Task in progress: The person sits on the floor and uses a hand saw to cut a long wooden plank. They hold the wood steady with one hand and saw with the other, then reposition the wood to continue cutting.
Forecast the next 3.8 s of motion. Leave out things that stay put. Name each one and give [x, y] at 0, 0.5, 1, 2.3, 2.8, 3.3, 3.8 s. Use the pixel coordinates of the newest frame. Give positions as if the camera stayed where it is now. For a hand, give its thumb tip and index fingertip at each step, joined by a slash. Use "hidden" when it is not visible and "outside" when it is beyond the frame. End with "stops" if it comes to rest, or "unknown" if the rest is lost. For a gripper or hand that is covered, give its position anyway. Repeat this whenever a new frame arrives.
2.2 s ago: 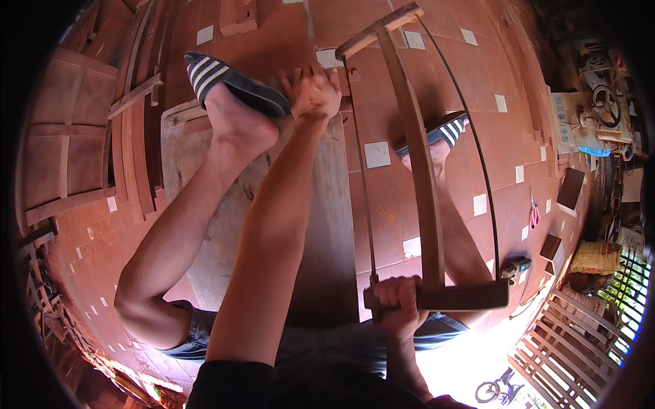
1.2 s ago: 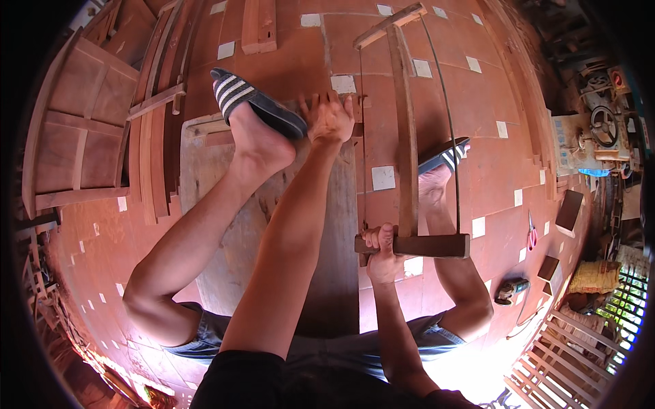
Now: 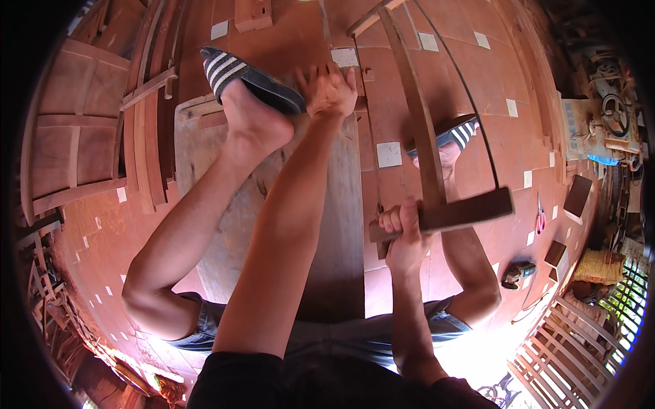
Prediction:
wooden frame saw: [421, 123] [441, 185] [417, 111] [432, 156] [413, 112] [431, 147] [439, 187]
right hand: [408, 202]/[406, 217] [428, 332]/[419, 345] [406, 179]/[407, 193] [421, 288]/[418, 303] [398, 190]/[397, 205] [424, 248]/[421, 256] [421, 334]/[411, 347]

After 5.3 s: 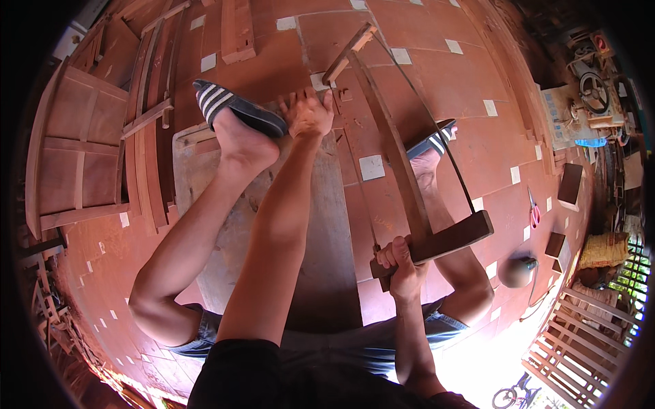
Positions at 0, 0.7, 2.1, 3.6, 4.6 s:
wooden frame saw: [394, 148] [443, 176] [440, 181] [429, 180] [447, 124]
left hand: [328, 94]/[309, 93] [367, 141]/[371, 147] [392, 186]/[394, 194] [373, 166]/[380, 169] [363, 77]/[376, 73]
right hand: [400, 235]/[401, 252] [480, 243]/[472, 260] [474, 245]/[466, 262] [457, 252]/[446, 257] [480, 153]/[447, 142]

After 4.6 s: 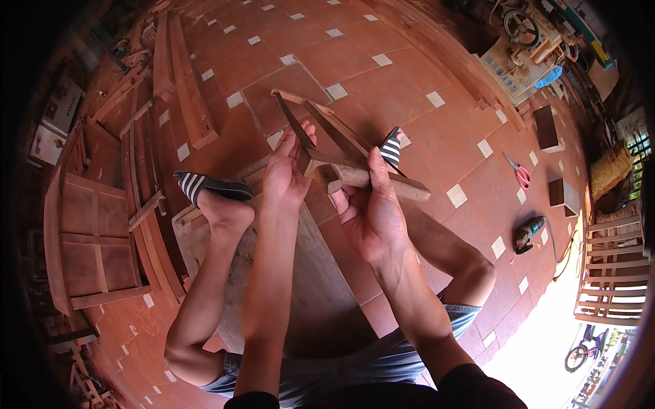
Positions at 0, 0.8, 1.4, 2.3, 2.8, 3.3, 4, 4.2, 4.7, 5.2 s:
wooden frame saw: [343, 141] [347, 155] [353, 162] [348, 179] [345, 178] [338, 190] [340, 178] [339, 178] [343, 172] [340, 142]
left hand: [286, 132]/[297, 124] [291, 152]/[297, 151] [314, 166]/[314, 169] [312, 185]/[309, 187] [304, 187]/[299, 190] [286, 185]/[284, 191] [298, 194]/[294, 186] [286, 199]/[285, 188] [283, 198]/[281, 177] [286, 199]/[280, 175]
right hand: [379, 150]/[353, 155] [384, 197]/[363, 208] [407, 225]/[395, 232] [382, 244]/[377, 250] [365, 250]/[357, 255] [351, 251]/[343, 254] [366, 257]/[361, 253] [365, 258]/[364, 253] [379, 243]/[377, 240] [359, 219]/[370, 211]

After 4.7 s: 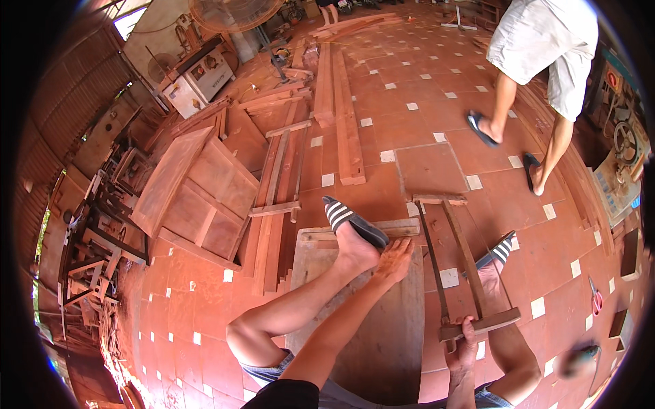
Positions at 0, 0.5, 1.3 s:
wooden frame saw: [467, 256] [479, 232] [466, 247]
left hand: [405, 258]/[411, 240] [407, 260]/[411, 238] [418, 246]/[419, 234]
right hand: [469, 321]/[468, 319] [470, 294]/[478, 292] [460, 321]/[461, 327]

